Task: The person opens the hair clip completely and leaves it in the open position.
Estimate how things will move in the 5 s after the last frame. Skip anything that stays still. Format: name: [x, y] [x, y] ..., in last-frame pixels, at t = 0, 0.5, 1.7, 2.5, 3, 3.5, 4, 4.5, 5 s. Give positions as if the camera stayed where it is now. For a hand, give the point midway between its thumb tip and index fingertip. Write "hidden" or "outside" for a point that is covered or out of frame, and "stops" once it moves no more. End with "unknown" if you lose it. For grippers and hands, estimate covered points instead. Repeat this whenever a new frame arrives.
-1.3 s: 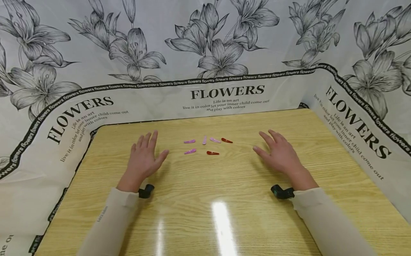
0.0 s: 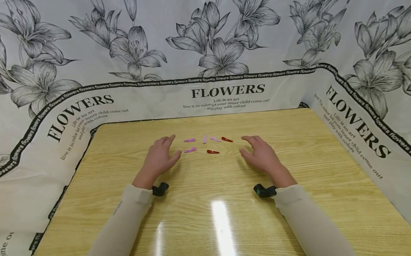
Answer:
left hand: [184, 143] [192, 145] [204, 149] [209, 150] [210, 149] [212, 149] stops
right hand: [247, 143] [242, 145] [231, 148] [226, 150] [225, 151] stops

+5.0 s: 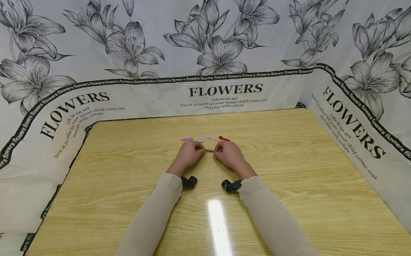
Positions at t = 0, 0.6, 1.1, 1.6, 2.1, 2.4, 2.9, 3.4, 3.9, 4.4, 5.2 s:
red snap hair clip: [209, 151] [206, 149] [205, 149] [206, 149] [206, 149] [206, 149] [207, 151] [207, 151] [208, 153] [208, 157] [208, 162]
left hand: [212, 150] [208, 149] [208, 148] [208, 148] [208, 149] [208, 149] [208, 149] [208, 150] [210, 152] [210, 156] [210, 161]
right hand: [221, 152] [218, 150] [217, 151] [218, 149] [217, 149] [218, 150] [219, 150] [219, 150] [220, 152] [220, 156] [219, 161]

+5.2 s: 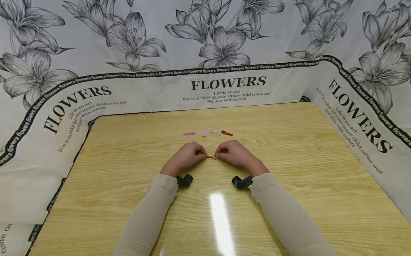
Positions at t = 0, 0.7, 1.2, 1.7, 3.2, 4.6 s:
left hand: [212, 156] [212, 157] [213, 158] [213, 158] [213, 158] [203, 145]
right hand: [222, 155] [222, 157] [222, 158] [222, 158] [222, 157] [213, 146]

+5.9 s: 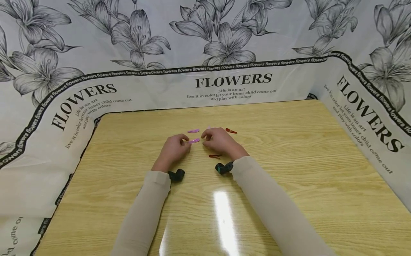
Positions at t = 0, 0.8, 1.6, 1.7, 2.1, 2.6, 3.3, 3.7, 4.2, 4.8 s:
purple snap hair clip: [194, 142] [194, 141] [193, 141] [193, 141] [193, 140] [194, 140] [196, 138] [200, 136] [207, 136] [211, 135]
left hand: [197, 142] [195, 142] [195, 142] [195, 142] [194, 143] [195, 140] [198, 137] [202, 136] [208, 136] [212, 136]
right hand: [209, 140] [206, 139] [204, 139] [204, 139] [204, 140] [204, 140] [208, 137] [211, 136] [218, 136] [222, 136]

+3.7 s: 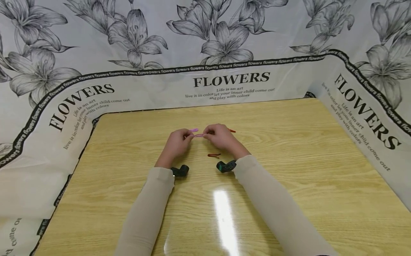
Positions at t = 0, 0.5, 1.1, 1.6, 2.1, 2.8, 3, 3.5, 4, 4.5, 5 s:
purple snap hair clip: [198, 135] [205, 135] [209, 134] [210, 136] [210, 138] [210, 141] [210, 141] [210, 143] [210, 143] stops
left hand: [200, 135] [206, 136] [210, 136] [212, 137] [212, 139] [211, 141] [211, 141] [211, 143] stops
right hand: [210, 135] [216, 135] [220, 135] [222, 136] [222, 138] [222, 140] [222, 141] [221, 142] [222, 142] stops

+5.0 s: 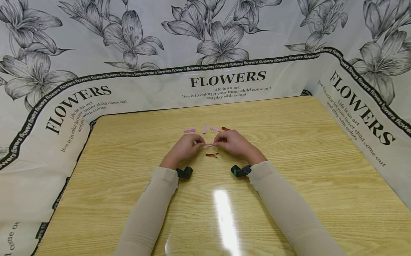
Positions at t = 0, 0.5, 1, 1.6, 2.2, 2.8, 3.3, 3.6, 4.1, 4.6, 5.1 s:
left hand: [211, 144] [213, 145] [213, 145] [214, 147] [213, 147] [213, 146] [213, 143] [214, 139] [218, 134] [221, 126] [223, 122]
right hand: [221, 145] [222, 145] [222, 147] [222, 147] [222, 147] [223, 146] [225, 140] [227, 137] [231, 132] [234, 130] [237, 127]

